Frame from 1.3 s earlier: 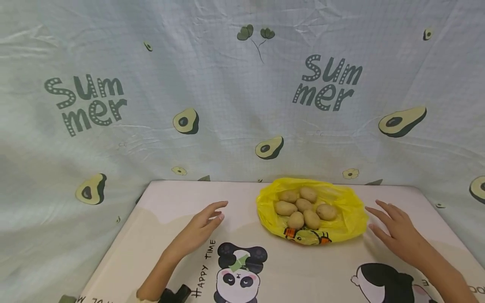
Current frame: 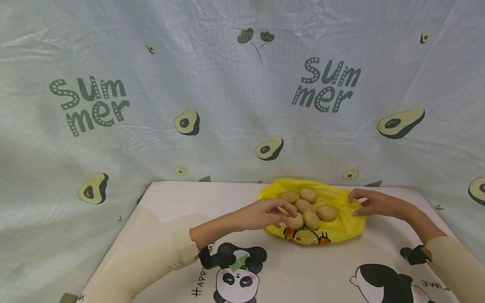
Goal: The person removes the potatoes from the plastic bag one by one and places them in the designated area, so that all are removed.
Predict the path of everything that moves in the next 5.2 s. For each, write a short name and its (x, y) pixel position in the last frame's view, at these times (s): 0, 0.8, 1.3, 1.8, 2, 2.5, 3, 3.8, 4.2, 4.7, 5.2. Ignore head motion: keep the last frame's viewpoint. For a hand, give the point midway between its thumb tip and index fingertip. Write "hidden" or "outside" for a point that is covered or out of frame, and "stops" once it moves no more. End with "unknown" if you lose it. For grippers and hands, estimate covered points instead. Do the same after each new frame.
small yellow potato: (296, 221) (296, 221) (296, 221) (296, 222) (297, 222) (297, 224) (295, 217) (290, 211) (280, 206) (264, 202) (251, 196)
left hand: (288, 218) (296, 212) (295, 213) (296, 220) (295, 222) (294, 223) (293, 220) (291, 216) (284, 208) (270, 205) (257, 197)

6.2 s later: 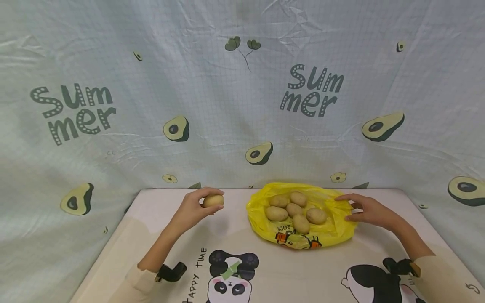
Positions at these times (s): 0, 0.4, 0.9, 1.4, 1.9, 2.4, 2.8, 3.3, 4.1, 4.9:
small yellow potato: (214, 201) (204, 205) (197, 208) (191, 202) (185, 197) (184, 191) (184, 190) (185, 190) (185, 193) (189, 194)
left hand: (220, 202) (210, 205) (203, 208) (194, 204) (188, 196) (187, 191) (186, 189) (187, 188) (187, 191) (189, 193)

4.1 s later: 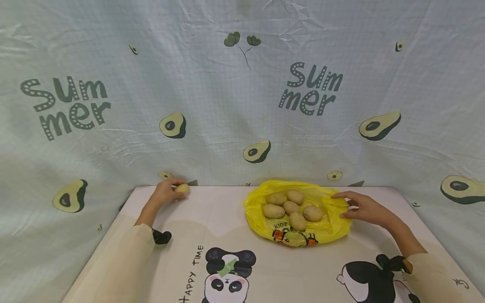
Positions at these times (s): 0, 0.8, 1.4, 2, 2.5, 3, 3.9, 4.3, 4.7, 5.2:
small yellow potato: (298, 221) (298, 221) (298, 221) (298, 221) (298, 221) (298, 221) (298, 223) (297, 222) (296, 218) (286, 211)
left hand: (183, 189) (185, 191) (214, 186) (250, 199) (279, 208) (297, 218) (299, 227) (298, 227) (297, 223) (288, 218)

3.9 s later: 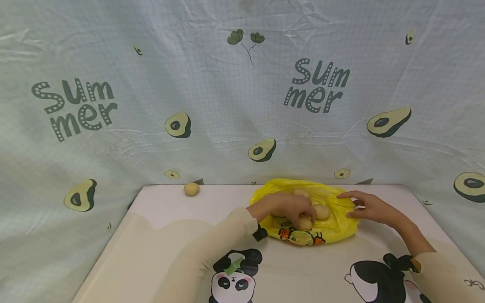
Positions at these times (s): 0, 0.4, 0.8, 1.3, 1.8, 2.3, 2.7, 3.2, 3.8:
small yellow potato: (304, 222) (304, 221) (302, 217) (292, 210) (282, 207) (264, 195) (257, 194) (246, 196) (233, 195)
left hand: (305, 226) (304, 226) (303, 222) (294, 217) (288, 211) (270, 198) (264, 199) (252, 199) (238, 198)

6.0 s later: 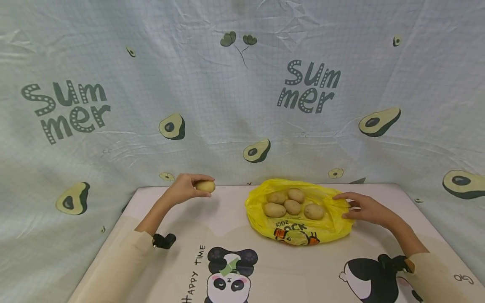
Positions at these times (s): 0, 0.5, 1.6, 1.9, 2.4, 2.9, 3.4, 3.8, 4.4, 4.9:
left hand: (209, 189) (210, 189) (210, 193) (209, 193) (206, 192) (206, 192) (206, 193) (206, 194) (207, 186) (232, 184)

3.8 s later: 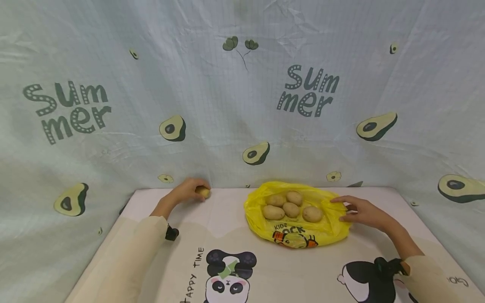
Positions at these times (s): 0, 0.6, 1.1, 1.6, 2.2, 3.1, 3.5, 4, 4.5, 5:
left hand: (205, 196) (206, 188) (231, 187) (256, 197) (267, 206) (274, 207) (274, 208) (277, 211) (274, 214) (277, 218)

